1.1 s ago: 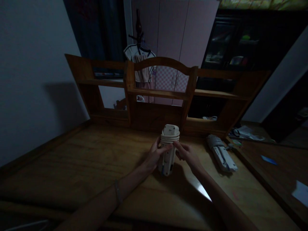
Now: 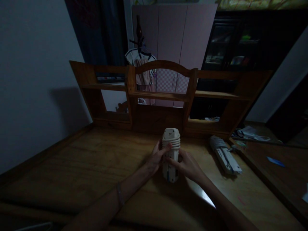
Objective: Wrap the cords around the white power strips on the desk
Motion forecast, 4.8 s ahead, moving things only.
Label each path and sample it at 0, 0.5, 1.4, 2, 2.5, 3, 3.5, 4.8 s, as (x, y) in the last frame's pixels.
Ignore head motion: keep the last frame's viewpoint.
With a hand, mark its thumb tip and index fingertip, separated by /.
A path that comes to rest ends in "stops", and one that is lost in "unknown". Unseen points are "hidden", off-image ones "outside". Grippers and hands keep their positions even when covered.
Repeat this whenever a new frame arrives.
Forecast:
white power strip with cream cord: (171, 155) (170, 157) (173, 154) (172, 154) (193, 149) (195, 150) (196, 149) (195, 147)
left hand: (170, 144)/(169, 138) (170, 145)/(170, 141) (171, 145)/(171, 139) (172, 144)/(168, 138) (200, 140)/(195, 139) (199, 139)/(190, 142) (198, 139)/(183, 137) (189, 144)/(191, 136)
right hand: (169, 159)/(171, 155) (168, 158)/(169, 153) (184, 143)/(184, 144) (181, 149)/(181, 142) (206, 141)/(202, 141) (205, 142)/(205, 144) (205, 144)/(206, 140) (193, 147)/(203, 135)

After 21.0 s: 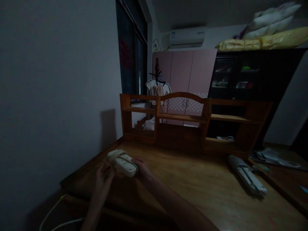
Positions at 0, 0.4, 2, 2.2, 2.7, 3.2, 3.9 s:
white power strip with gray cord: (247, 175) (247, 175) (231, 171) (204, 170) (150, 150) (141, 151) (135, 148)
left hand: (115, 168)/(108, 163) (110, 170)/(108, 169) (111, 176)/(111, 171) stops
right hand: (133, 160)/(133, 159) (124, 163)/(128, 161) (226, 173)/(230, 175) (204, 171)/(204, 174) (154, 147)/(150, 154) (140, 157)/(144, 154) (139, 155)/(141, 148)

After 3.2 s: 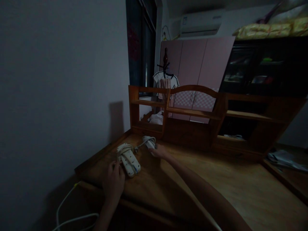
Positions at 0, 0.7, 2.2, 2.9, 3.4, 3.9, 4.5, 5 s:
white power strip with cream cord: (129, 160) (129, 160) hidden (130, 155) (154, 145) (178, 134) (200, 155) (208, 167)
white power strip with gray cord: (151, 144) (144, 142) (152, 142) stops
right hand: (149, 150)/(152, 148) (148, 148)/(150, 141) (238, 165)/(234, 163) (240, 163)/(236, 163) (242, 163)/(238, 163) (239, 165)/(235, 165) (233, 164)/(229, 164) (220, 161)/(217, 151)

